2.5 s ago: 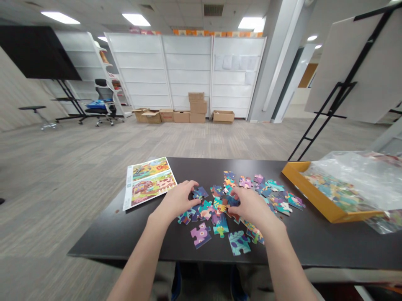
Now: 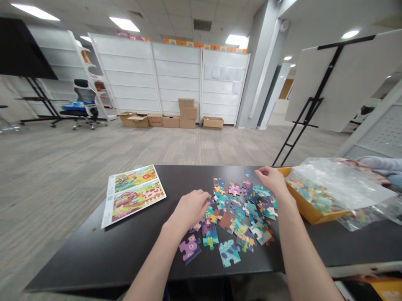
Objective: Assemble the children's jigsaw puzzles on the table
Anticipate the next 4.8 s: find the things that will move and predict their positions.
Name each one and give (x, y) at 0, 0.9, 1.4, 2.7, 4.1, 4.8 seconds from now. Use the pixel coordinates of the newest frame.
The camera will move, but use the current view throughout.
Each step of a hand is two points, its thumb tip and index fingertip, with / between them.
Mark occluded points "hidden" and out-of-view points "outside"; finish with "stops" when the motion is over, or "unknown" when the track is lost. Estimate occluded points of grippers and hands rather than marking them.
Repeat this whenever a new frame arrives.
left hand: (207, 202)/(210, 203) (220, 213)/(216, 212) (216, 214)/(215, 210) (214, 191)/(212, 185) (215, 187)/(212, 184) (219, 188)/(214, 185)
right hand: (256, 171)/(257, 173) (247, 199)/(247, 191) (247, 202)/(248, 194) (220, 200)/(220, 189) (222, 199)/(222, 193) (225, 192)/(228, 193)

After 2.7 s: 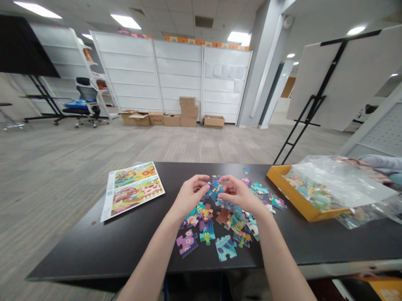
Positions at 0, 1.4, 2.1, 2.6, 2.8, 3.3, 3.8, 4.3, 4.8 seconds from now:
blue patterned puzzle piece: (214, 186) (217, 187) (218, 182) (218, 185) (217, 183) (219, 182) (237, 172) stops
left hand: (212, 186)/(210, 181) (213, 183)/(210, 180) (217, 184)/(212, 181) (215, 195)/(219, 180) (214, 192)/(217, 176) (217, 191)/(218, 187) (235, 174)/(236, 171) stops
right hand: (217, 196)/(218, 185) (219, 195)/(220, 189) (222, 188)/(225, 189) (219, 189)/(223, 191) (223, 180)/(225, 183) (247, 173)/(246, 171) (247, 174)/(244, 172) stops

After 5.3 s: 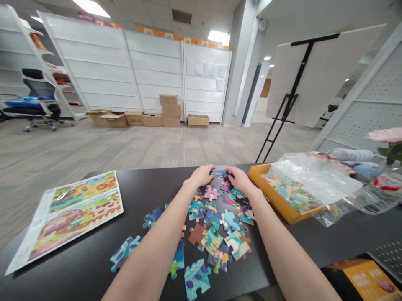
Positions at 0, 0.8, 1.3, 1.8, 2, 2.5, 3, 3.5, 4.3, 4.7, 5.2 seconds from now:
blue patterned puzzle piece: hidden hidden hidden (207, 208) (207, 209) (202, 211) (205, 177) (208, 174) stops
left hand: (212, 176)/(215, 169) (184, 197)/(185, 192) (189, 211)/(190, 201) (189, 212)/(192, 205) (191, 214)/(195, 204) (203, 223)/(208, 205) (205, 186)/(208, 174) (210, 177)/(211, 175) (210, 176)/(212, 176) (212, 193)/(213, 183) (211, 201)/(210, 190)
right hand: (230, 175)/(224, 171) (230, 178)/(230, 180) (230, 194)/(229, 191) (206, 217)/(215, 207) (210, 221)/(213, 207) (211, 222)/(208, 209) (221, 204)/(222, 196) (218, 200)/(220, 198) (227, 195)/(227, 194) (234, 192)/(233, 189) (224, 192)/(226, 181)

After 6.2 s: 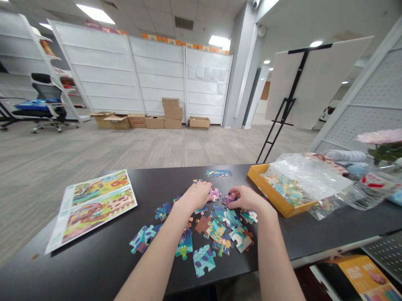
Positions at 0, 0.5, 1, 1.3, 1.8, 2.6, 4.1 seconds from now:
light pink puzzle piece: (214, 194) (211, 196) (216, 193) (215, 191) (213, 184) (211, 179) (216, 186)
purple and magenta puzzle piece: (229, 198) (228, 200) (227, 194) (228, 194) (228, 187) (226, 186) (232, 204)
left hand: (212, 198)/(211, 189) (209, 198)/(211, 191) (213, 196)/(218, 186) (212, 193)/(216, 184) (210, 188)/(212, 178) (208, 184)/(210, 174) (212, 189)/(215, 180)
right hand: (230, 206)/(228, 195) (230, 207)/(227, 195) (228, 200)/(223, 191) (228, 193)/(225, 190) (230, 189)/(228, 182) (228, 186)/(231, 184) (234, 187)/(231, 185)

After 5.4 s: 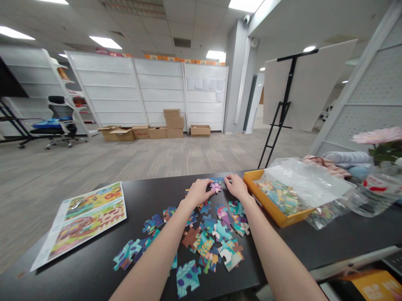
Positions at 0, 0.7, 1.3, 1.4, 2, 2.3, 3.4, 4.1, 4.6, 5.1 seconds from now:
purple and magenta puzzle piece: (224, 216) (224, 216) (224, 216) (224, 216) (225, 216) (222, 211) (219, 193) (226, 186) stops
left hand: (214, 191)/(213, 184) (214, 190)/(213, 187) (213, 189)/(213, 186) (213, 188)/(213, 184) (226, 228)/(224, 210) (221, 222)/(227, 204) (219, 203)/(221, 187) (216, 196)/(217, 190) stops
right hand: (225, 178)/(226, 181) (218, 187)/(217, 185) (221, 186)/(221, 185) (224, 184)/(224, 185) (226, 184)/(227, 187) (226, 185)/(227, 188) (221, 196)/(222, 192) (227, 186)/(227, 182) (225, 185)/(226, 183) (223, 189)/(223, 185)

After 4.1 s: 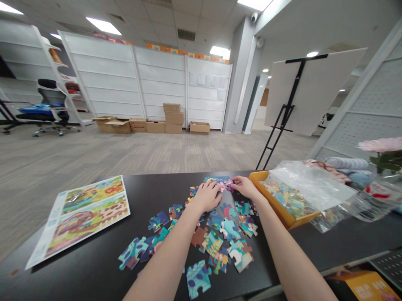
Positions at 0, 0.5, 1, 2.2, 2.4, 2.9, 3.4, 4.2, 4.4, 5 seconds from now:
purple and magenta puzzle piece: (231, 186) (229, 185) (229, 185) (230, 186) (229, 186) (230, 185) (233, 188) (237, 189) (239, 203) (238, 200)
right hand: (231, 185)/(232, 181) (229, 185)/(231, 182) (227, 188)/(228, 184) (228, 189)/(229, 183) (228, 189)/(228, 182) (228, 189)/(230, 182) (234, 186)/(237, 186) (237, 185)/(239, 187) (240, 198)/(241, 198) (239, 196)/(242, 195)

